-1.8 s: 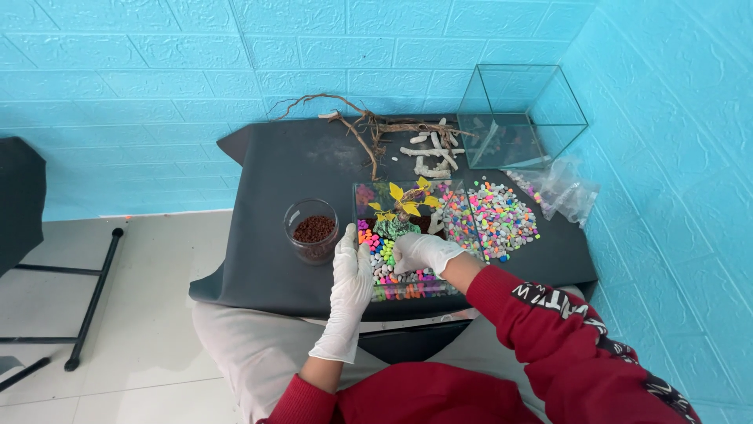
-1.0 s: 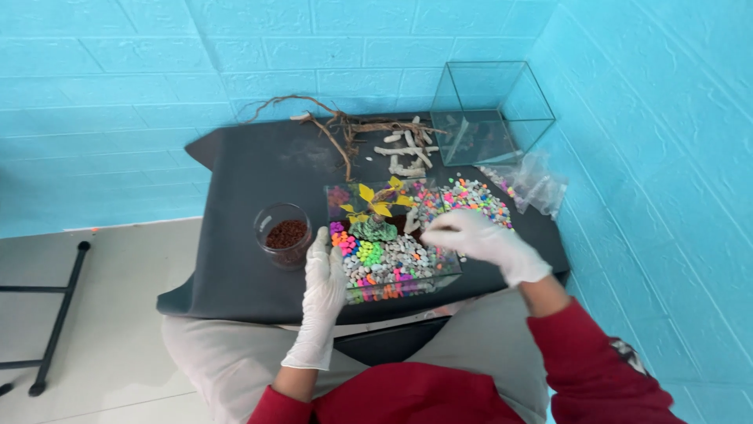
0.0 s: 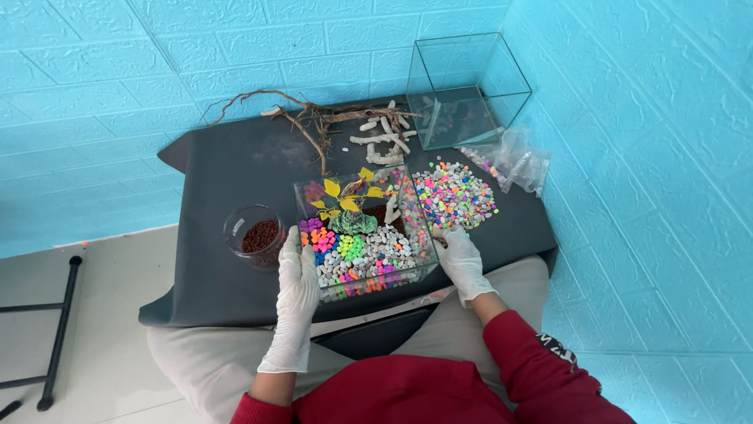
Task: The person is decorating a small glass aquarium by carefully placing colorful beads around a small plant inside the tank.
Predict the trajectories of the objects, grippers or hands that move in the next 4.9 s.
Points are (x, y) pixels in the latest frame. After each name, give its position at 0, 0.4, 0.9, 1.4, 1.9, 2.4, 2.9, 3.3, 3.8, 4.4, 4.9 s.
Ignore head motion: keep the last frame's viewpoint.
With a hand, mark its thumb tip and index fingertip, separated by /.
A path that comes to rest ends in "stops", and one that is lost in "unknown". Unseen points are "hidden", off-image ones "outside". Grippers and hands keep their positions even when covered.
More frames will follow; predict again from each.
small green bead: (438, 239) (447, 231) (452, 208) hidden hidden hidden hidden hidden hidden hidden hidden
right hand: (435, 244)/(434, 236) (435, 233)/(437, 232) (447, 212)/(451, 210) (356, 261)/(359, 258) (353, 266)/(355, 262) (355, 266)/(358, 262) (352, 262)/(358, 260) (351, 263)/(355, 261) (350, 253)/(353, 254) (474, 233)/(471, 222) (469, 225)/(473, 224)

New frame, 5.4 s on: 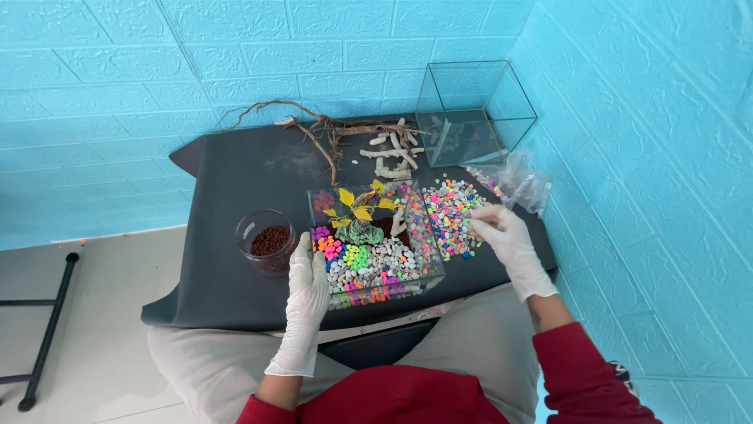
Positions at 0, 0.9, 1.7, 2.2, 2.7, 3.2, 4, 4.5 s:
right hand: (470, 224)/(472, 216) (358, 271)/(361, 268) (362, 265)/(364, 263) (447, 232)/(444, 225) (449, 265)/(443, 251) (439, 265)/(440, 255) (486, 250)/(486, 240) (483, 246)/(489, 245)

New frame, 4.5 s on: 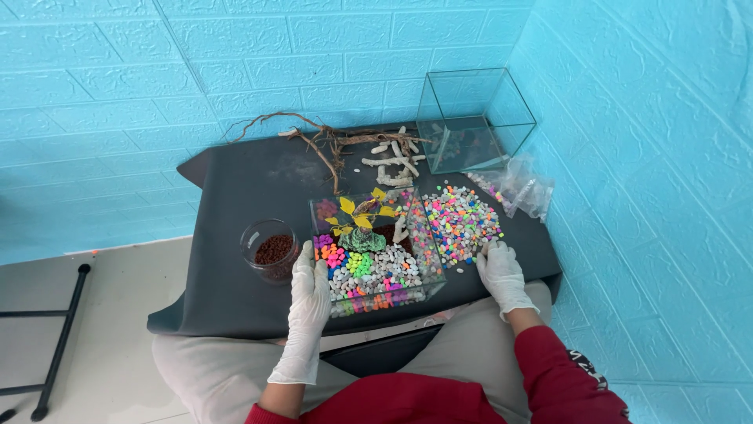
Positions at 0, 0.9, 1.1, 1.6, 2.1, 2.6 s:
small green bead: (481, 249) (376, 253) hidden hidden hidden hidden
right hand: (480, 255)/(486, 254) (382, 269)/(378, 267) (364, 274)/(365, 271) (364, 287)/(364, 285) (357, 280)/(361, 277) (398, 280)/(395, 275)

